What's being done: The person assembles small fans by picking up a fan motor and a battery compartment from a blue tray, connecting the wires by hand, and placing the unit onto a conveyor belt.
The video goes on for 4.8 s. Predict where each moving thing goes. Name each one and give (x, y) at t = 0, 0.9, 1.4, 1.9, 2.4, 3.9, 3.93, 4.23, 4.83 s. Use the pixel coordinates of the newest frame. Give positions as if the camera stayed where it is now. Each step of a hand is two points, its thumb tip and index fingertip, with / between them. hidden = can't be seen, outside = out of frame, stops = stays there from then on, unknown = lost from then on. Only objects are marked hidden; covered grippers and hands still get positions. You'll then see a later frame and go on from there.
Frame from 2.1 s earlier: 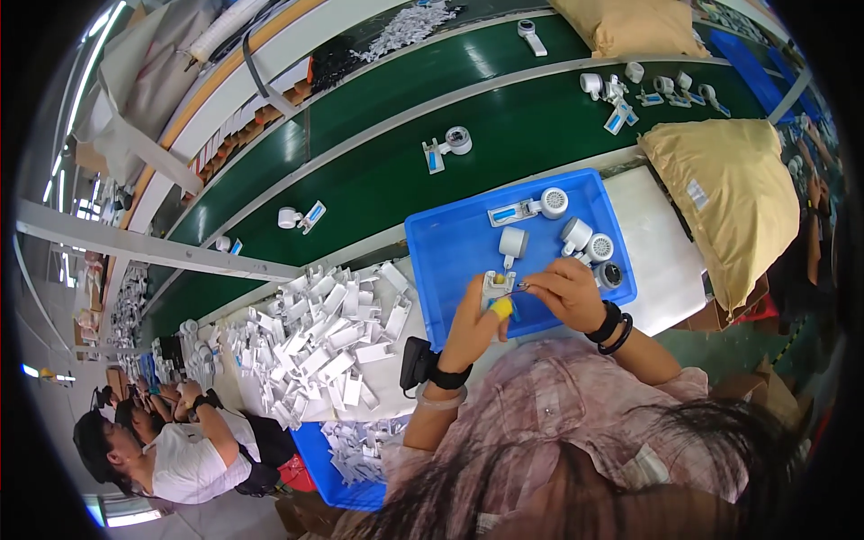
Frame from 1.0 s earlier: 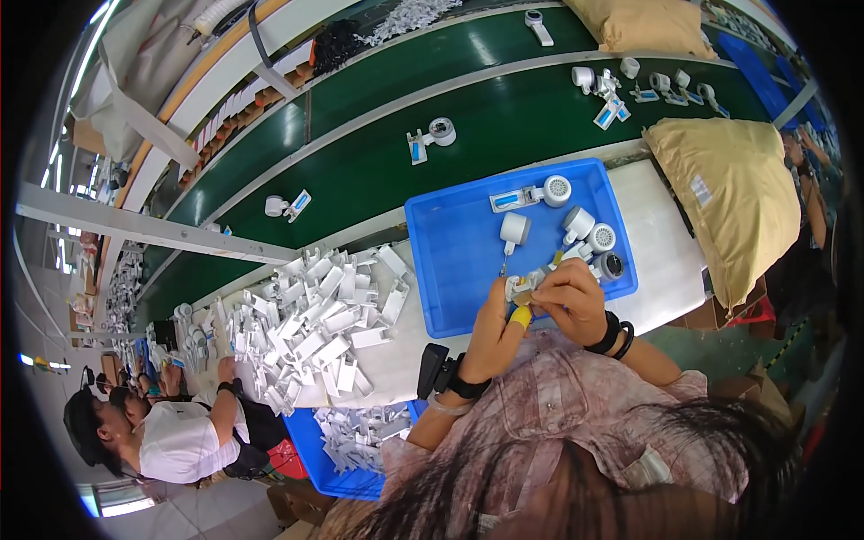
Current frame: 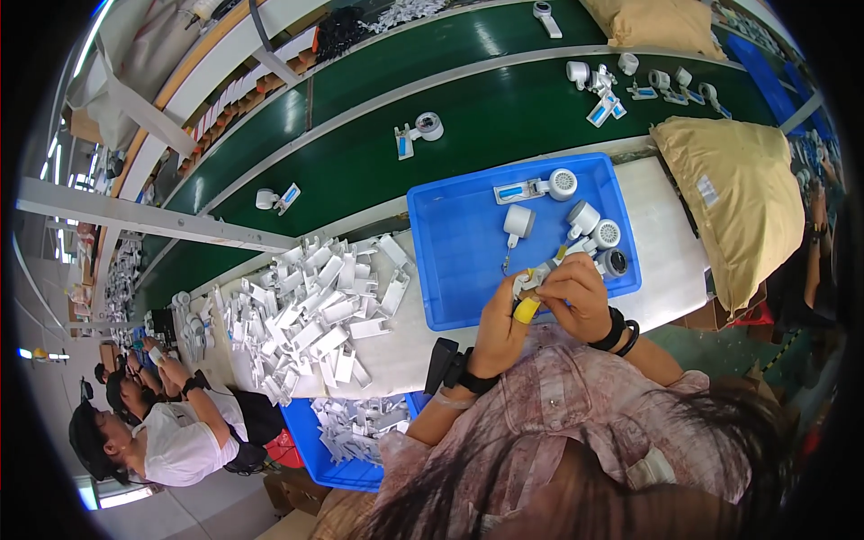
white mini fan with open head and battery handle: (532, 282) (537, 288) (527, 291) (533, 282) (533, 286) (518, 294) stops
left hand: (529, 301)/(529, 277) (535, 301)/(540, 281) (521, 298)/(531, 283) (516, 296)/(512, 281) (513, 302)/(513, 291) (475, 286)/(489, 284) (474, 286)/(489, 284) (476, 288)/(489, 282) (484, 289)/(501, 284)
right hand: (541, 296)/(542, 290) (545, 302)/(545, 296) (547, 294)/(547, 283) (542, 287)/(550, 253) (541, 291)/(551, 257) (542, 321)/(539, 257) (542, 320)/(540, 257) (544, 316)/(544, 260) (548, 291)/(535, 261)

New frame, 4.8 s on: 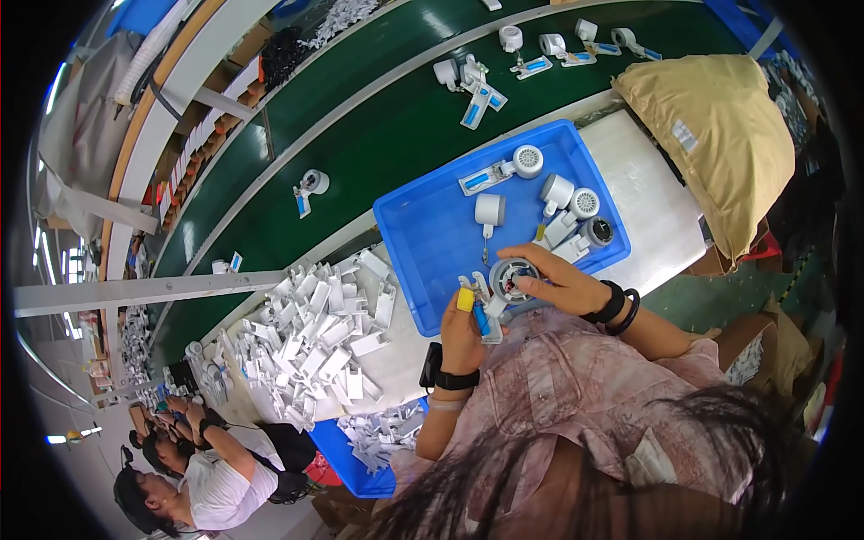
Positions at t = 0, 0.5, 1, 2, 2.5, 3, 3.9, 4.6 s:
white mini fan with open head and battery handle: (497, 296) (499, 296) (596, 251) (635, 196) (640, 188) stops
white mini fan with wired battery handle: (460, 93) (460, 93) (460, 93) (460, 93) (395, 60) (430, 143) (537, 288) (538, 271)
left hand: (461, 290)/(479, 281) (464, 289)/(480, 278) (523, 283)/(540, 279) (438, 165)/(437, 160) (445, 130)/(430, 125) (477, 189)/(481, 168) (535, 263)/(522, 229) (535, 277)/(544, 248)
right hand: (520, 286)/(503, 255) (520, 318)/(503, 257) (607, 283)/(604, 220) (647, 220)/(668, 190) (639, 205)/(642, 180) (534, 189)/(517, 153) (564, 263)/(562, 257) (563, 264)/(562, 259)

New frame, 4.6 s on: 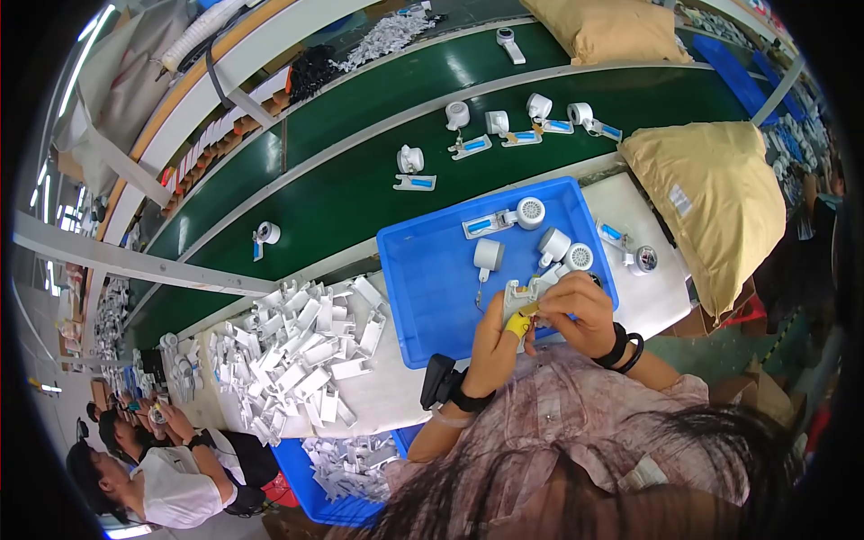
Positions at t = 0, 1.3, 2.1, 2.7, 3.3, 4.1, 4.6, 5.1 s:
white mini fan with wired battery handle: (522, 301) (528, 298) (514, 299) (498, 291) (293, 215) (254, 227) stops
white mini fan with wired battery handle: (413, 171) (413, 171) (413, 171) (413, 171) (413, 171) (278, 188) (272, 225) (284, 233)
left hand: (517, 323)/(528, 296) (524, 318)/(533, 303) (527, 323)/(531, 304) (513, 313)/(517, 286) (315, 230)/(301, 218) (356, 226)/(325, 213) (384, 257)/(381, 240) (391, 250)/(400, 239)
right hand: (544, 313)/(544, 306) (543, 316)/(543, 308) (542, 318)/(535, 311) (531, 310)/(528, 305) (424, 216)/(413, 206) (357, 201)/(353, 194) (398, 255)/(390, 241) (426, 239)/(423, 230)

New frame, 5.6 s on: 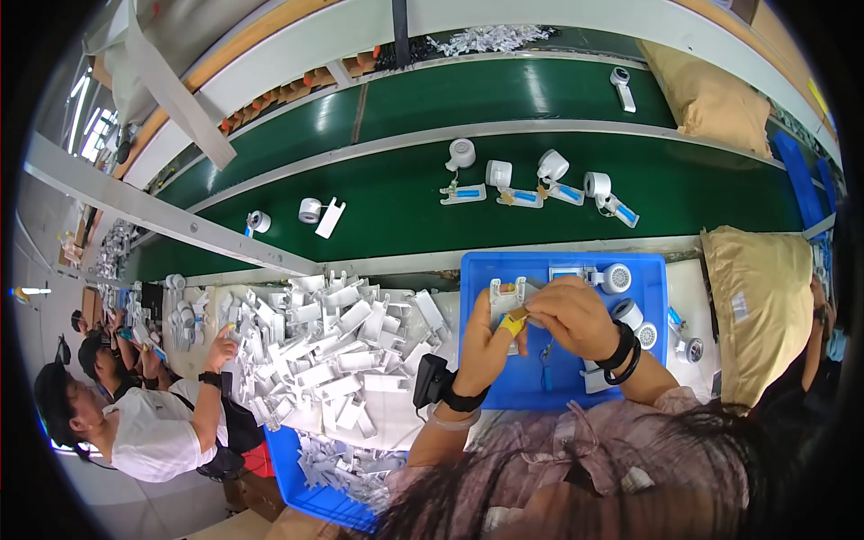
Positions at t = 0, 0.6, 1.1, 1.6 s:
white mini fan with wired battery handle: (513, 301) (522, 306) (532, 309) (538, 309)
left hand: (511, 318)/(512, 290) (517, 328)/(524, 302) (528, 330)/(532, 300) (532, 324)/(533, 296)
right hand: (535, 318)/(534, 303) (538, 321)/(536, 312) (544, 322)/(543, 315) (549, 326)/(547, 316)

